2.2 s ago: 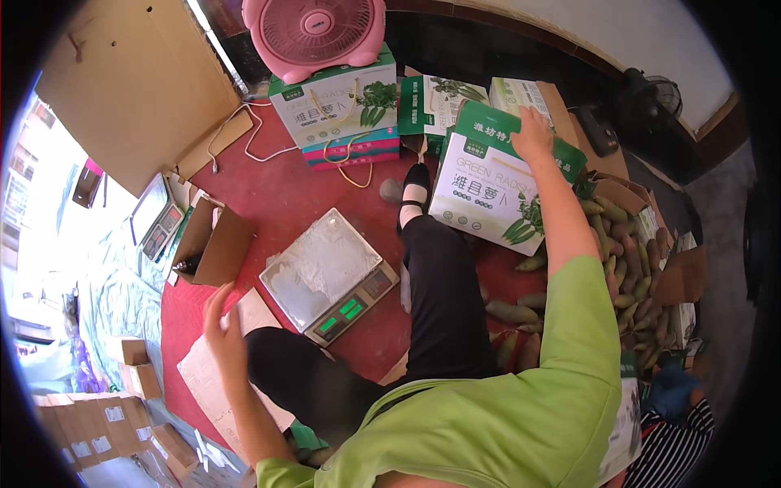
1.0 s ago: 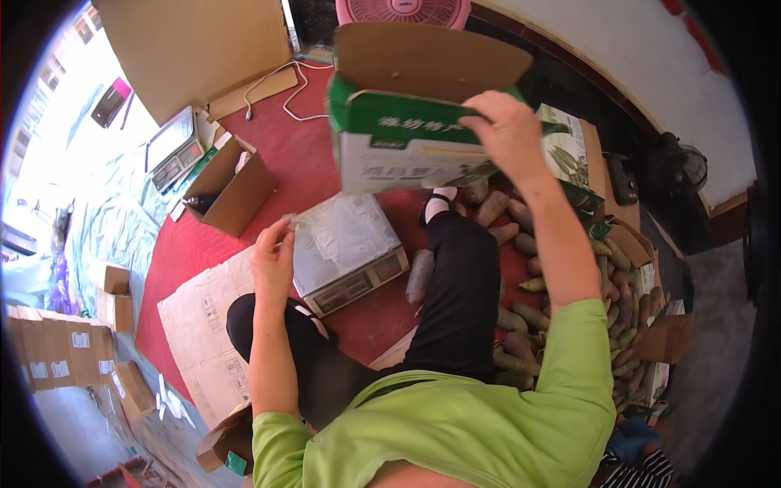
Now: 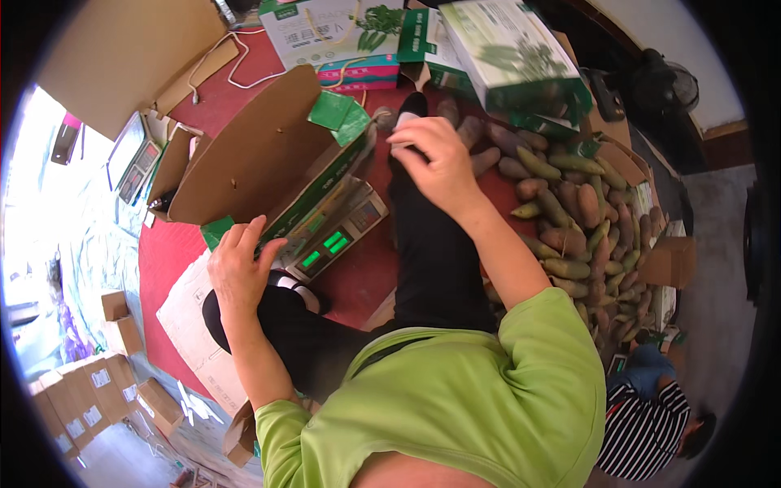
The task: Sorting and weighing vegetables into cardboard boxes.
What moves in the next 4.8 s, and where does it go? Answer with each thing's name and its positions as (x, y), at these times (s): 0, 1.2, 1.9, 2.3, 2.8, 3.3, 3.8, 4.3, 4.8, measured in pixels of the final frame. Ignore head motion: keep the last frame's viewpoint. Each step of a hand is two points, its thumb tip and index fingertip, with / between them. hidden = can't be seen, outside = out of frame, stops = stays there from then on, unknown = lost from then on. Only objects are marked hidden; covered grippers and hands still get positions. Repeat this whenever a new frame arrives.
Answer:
green radish: hidden (486, 219) (500, 192) (404, 91) (322, 158) hidden hidden hidden hidden
green radish: hidden (496, 258) (496, 258) (496, 258) (496, 258) (496, 258) (496, 258) (496, 258) (475, 257)
left hand: (277, 239)/(262, 220) (258, 239)/(253, 239) (260, 243)/(258, 237) (260, 244)/(260, 241) (261, 240)/(259, 238) (262, 239)/(259, 238) (257, 234)/(252, 231) (253, 232)/(246, 229) (260, 234)/(256, 230)
right hand: (400, 152)/(400, 141) (470, 248)/(470, 238) (516, 173)/(510, 175) (459, 47)/(437, 50) (287, 142)/(292, 146) (311, 128)/(307, 123) (475, 242)/(476, 240) (461, 297)/(461, 278) (457, 282)/(464, 266)

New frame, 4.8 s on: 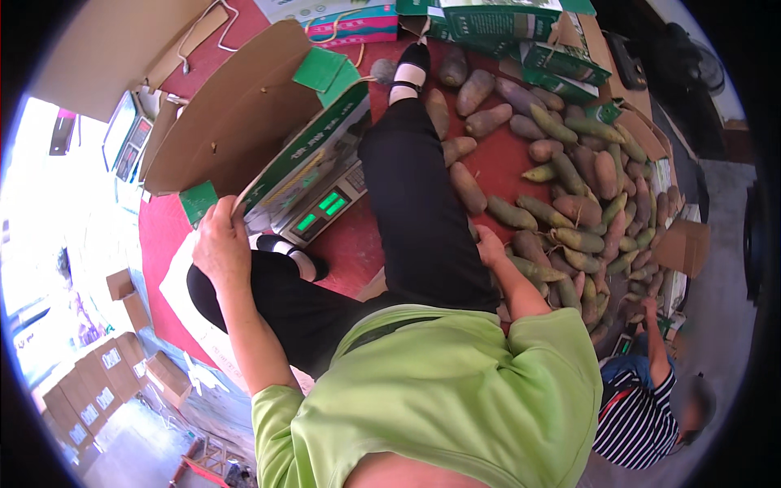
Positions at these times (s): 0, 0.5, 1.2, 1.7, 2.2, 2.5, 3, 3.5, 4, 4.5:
green radish: (472, 231) (428, 75) (230, 197) hidden hidden hidden hidden hidden hidden hidden
green radish: hidden hidden hidden (506, 266) (506, 266) (506, 266) (507, 241) (464, 169) (251, 91) hidden
right hand: (461, 246)/(469, 229) (443, 113)/(456, 80) (239, 175)/(232, 160) (404, 105)/(398, 96) (502, 237)/(506, 222) (496, 265)/(492, 250) (506, 245)/(507, 226) (503, 141)/(519, 107) (240, 118)/(232, 53) (325, 121)/(319, 101)

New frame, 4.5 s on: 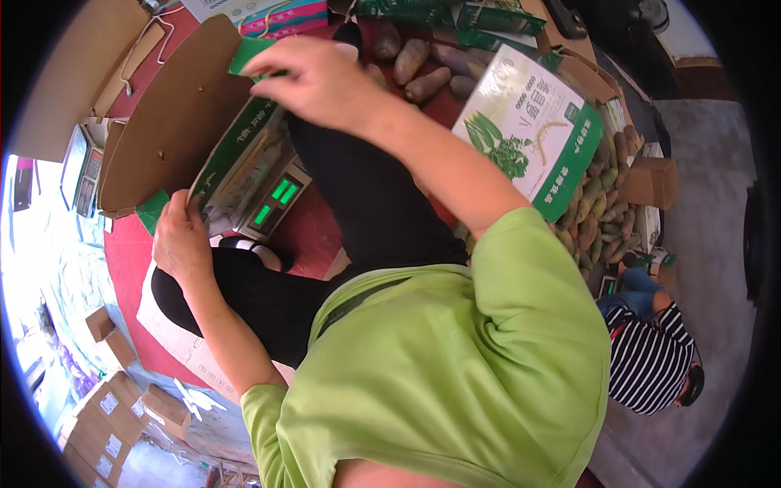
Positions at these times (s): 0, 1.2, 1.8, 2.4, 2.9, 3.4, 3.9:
green and white cardboard radish box: (528, 132) (528, 132) (528, 132) (528, 132) (528, 132) (528, 132) (529, 94)
long green radish: (482, 237) (482, 237) (472, 226) outside (213, 125) stops
right hand: (260, 89)/(253, 72) (497, 212)/(513, 211) (475, 232)/(478, 208) (416, 13)/outside (236, 43)/(238, 22) (462, 195)/(460, 192) (498, 159)/(495, 158)

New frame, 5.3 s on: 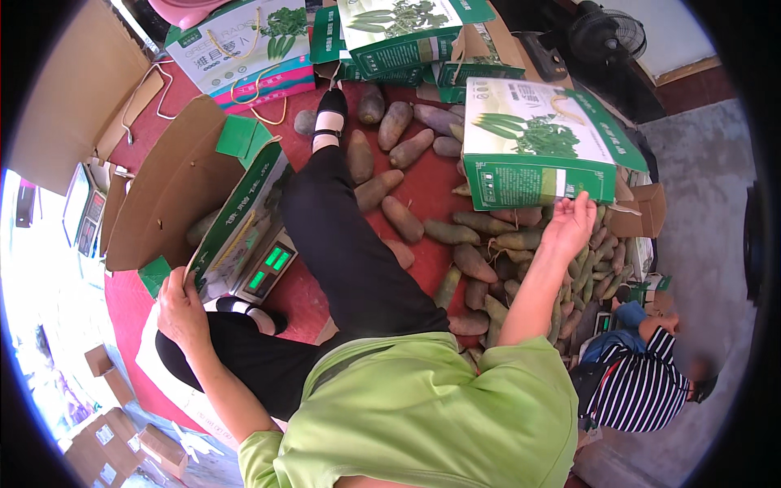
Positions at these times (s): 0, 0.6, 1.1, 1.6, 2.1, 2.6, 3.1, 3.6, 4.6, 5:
green and white cardboard radish box: (543, 140) (530, 70) (508, 64) (512, 31) (380, 13) hidden hidden hidden (306, 65) (306, 65)
brownish green radish: (476, 294) (476, 294) (476, 294) (476, 294) (476, 294) (476, 294) (462, 254) (453, 253) (173, 213) hidden
right hand: (586, 191)/(582, 196) (575, 108)/(572, 106) (558, 114)/(556, 114) (577, 94)/(575, 91) (421, 19)/(421, 19) (432, 185)/(431, 178) (463, 276)/(476, 247) (461, 272)/(469, 242) (206, 214)/(172, 180) (240, 146)/(226, 118)

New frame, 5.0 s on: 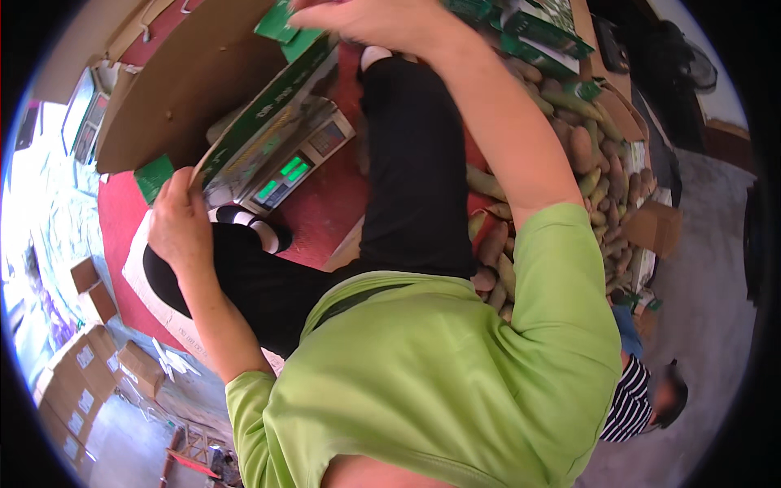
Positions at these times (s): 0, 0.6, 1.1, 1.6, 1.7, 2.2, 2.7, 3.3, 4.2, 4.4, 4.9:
tapered light green radish: (472, 235) (472, 235) (471, 229) (475, 184) (479, 153) outside (217, 128) stops
thick brownish radish: hidden hidden hidden hidden hidden hidden hidden (555, 253) (546, 239) (543, 210) (529, 116)
left hand: (194, 180)/(191, 172) (187, 175)/(179, 168) (187, 178)/(183, 172) (194, 175)/(191, 171) (197, 175)/(194, 171) (200, 177)/(197, 179) (194, 177)/(191, 173) (186, 173)/(178, 168) (193, 175)/(190, 170) (194, 175)/(192, 169) (201, 168)/(183, 153)
right hand: (303, 22)/outside (473, 225)/(482, 220) (449, 246)/(461, 243) (461, 213)/(475, 194) (470, 183)/(484, 159) (377, 17)/outside (285, 28)/(273, 1) (512, 200)/(517, 189) (541, 243)/(556, 227) (538, 213)/(561, 200) (527, 126)/(556, 102)

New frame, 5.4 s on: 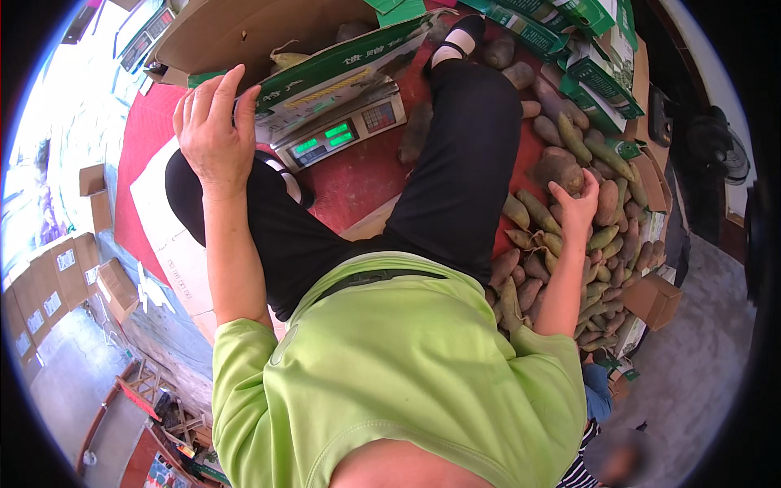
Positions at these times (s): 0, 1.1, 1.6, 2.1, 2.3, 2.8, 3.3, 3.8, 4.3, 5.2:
green and white cardboard radish box: (299, 59) (299, 59) (299, 59) (315, 51) (310, 52) (306, 52) (299, 43) (211, 77) (168, 252) (200, 336)
thick brownish radish: (558, 170) (304, 16) (347, 43) (347, 43) (347, 43) (347, 43) (347, 43) (347, 43) (347, 43) hidden
left hand: (254, 86)/(242, 68) (262, 99)/(253, 95) (235, 103)/(223, 96) (172, 89)/(168, 78) (194, 93)/(186, 93) (219, 95)/(223, 99) (196, 82)/(205, 85) (137, 149)/(151, 145) (154, 312)/(160, 297) (166, 368)/(164, 366)
right hand: (555, 183)/(582, 169) (294, 24)/outside outside (423, 1)/(424, 5) (419, 1)/(418, 7) outside/(409, 14) outside/(401, 4) outside (171, 192)/(189, 187) (181, 238)/(181, 228)

